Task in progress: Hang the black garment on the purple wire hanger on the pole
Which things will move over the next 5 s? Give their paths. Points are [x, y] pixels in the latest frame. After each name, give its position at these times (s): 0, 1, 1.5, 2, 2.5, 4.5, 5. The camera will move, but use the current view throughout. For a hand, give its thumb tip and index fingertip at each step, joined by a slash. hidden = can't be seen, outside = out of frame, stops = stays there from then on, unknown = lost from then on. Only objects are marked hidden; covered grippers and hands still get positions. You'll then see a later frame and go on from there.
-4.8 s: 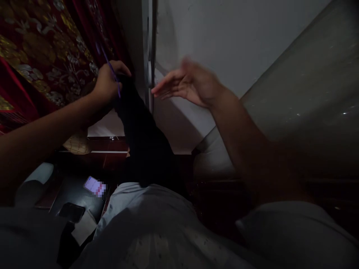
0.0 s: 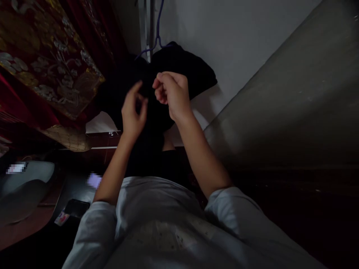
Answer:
black garment: [154, 86] [163, 120] [161, 132] [172, 130] [153, 123] [169, 99] [167, 126]
purple wire hanger: [157, 47] [157, 47] [157, 47] [157, 47] [157, 47] [156, 33] [103, 2]
right hand: [156, 64]/[154, 89] [185, 128]/[185, 130] [153, 135]/[155, 123] [179, 96]/[186, 100] [173, 83]/[179, 89] [231, 61]/[216, 72] [186, 189]/[162, 144]

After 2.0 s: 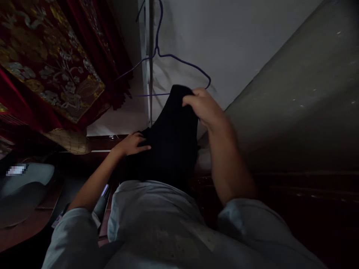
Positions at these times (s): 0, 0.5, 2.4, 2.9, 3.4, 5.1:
black garment: [171, 134] [153, 127] [167, 106] [163, 131] [104, 154] [148, 104]
purple wire hanger: [158, 64] [158, 64] [154, 48] [107, 28] [79, 128] [146, 59]
left hand: [150, 147]/[146, 147] [118, 141]/[116, 137] [121, 72]/[116, 72] [118, 46]/[121, 43] [99, 136]/[98, 137] [130, 99]/[125, 102]
right hand: [178, 103]/[184, 107] [172, 90]/[178, 95] [224, 72]/[212, 82] [181, 192]/[159, 148] [158, 127]/[152, 102] [178, 112]/[182, 105]

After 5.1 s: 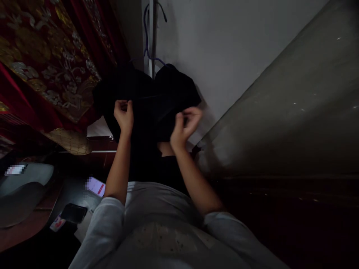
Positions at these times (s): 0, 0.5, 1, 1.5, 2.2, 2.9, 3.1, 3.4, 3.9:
black garment: [149, 105] [147, 104] [148, 107] [149, 108] [145, 107] [150, 108] [146, 104] [154, 108] [166, 132]
left hand: [131, 99]/[126, 103] [134, 129]/[134, 126] [150, 145]/[148, 143] [158, 149]/[156, 144] [151, 149]/[151, 148] [148, 77]/[148, 81] [105, 68]/[111, 73] [122, 128]/[127, 134] [144, 129]/[145, 132]
right hand: [179, 113]/[183, 106] [143, 138]/[143, 138] unknown

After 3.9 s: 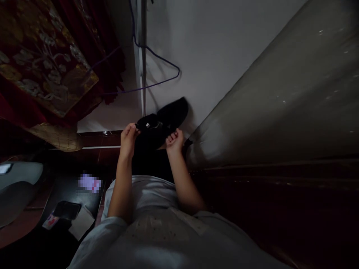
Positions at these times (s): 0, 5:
black garment: [158, 127] [163, 102]
purple wire hanger: [136, 58] [144, 49]
left hand: [135, 124]/[137, 127] [129, 50]/[128, 58]

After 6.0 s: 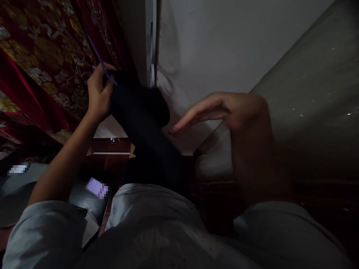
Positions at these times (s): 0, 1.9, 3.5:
black garment: [143, 123] hidden [155, 115]
purple wire hanger: [105, 71] [161, 71] [161, 71]
left hand: [119, 79]/[118, 81] [123, 152]/[112, 149] [164, 86]/[161, 88]

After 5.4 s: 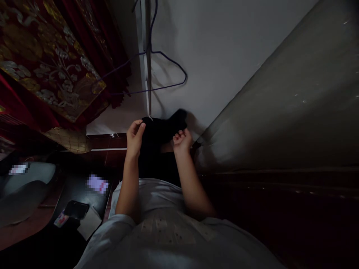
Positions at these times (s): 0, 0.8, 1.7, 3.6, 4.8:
black garment: [160, 131] [157, 153] [153, 129] [158, 107] [117, 137]
purple wire hanger: [149, 64] [149, 64] [149, 64] [147, 55] [93, 91]
left hand: [145, 123]/[144, 123] [159, 153]/[160, 160] [148, 139]/[149, 134] [120, 74]/[113, 80] [97, 101]/[106, 102]
right hand: [184, 126]/[184, 131] [175, 170]/[169, 161] [161, 94]/[165, 99] [221, 62]/[194, 86] [160, 107]/[158, 111]

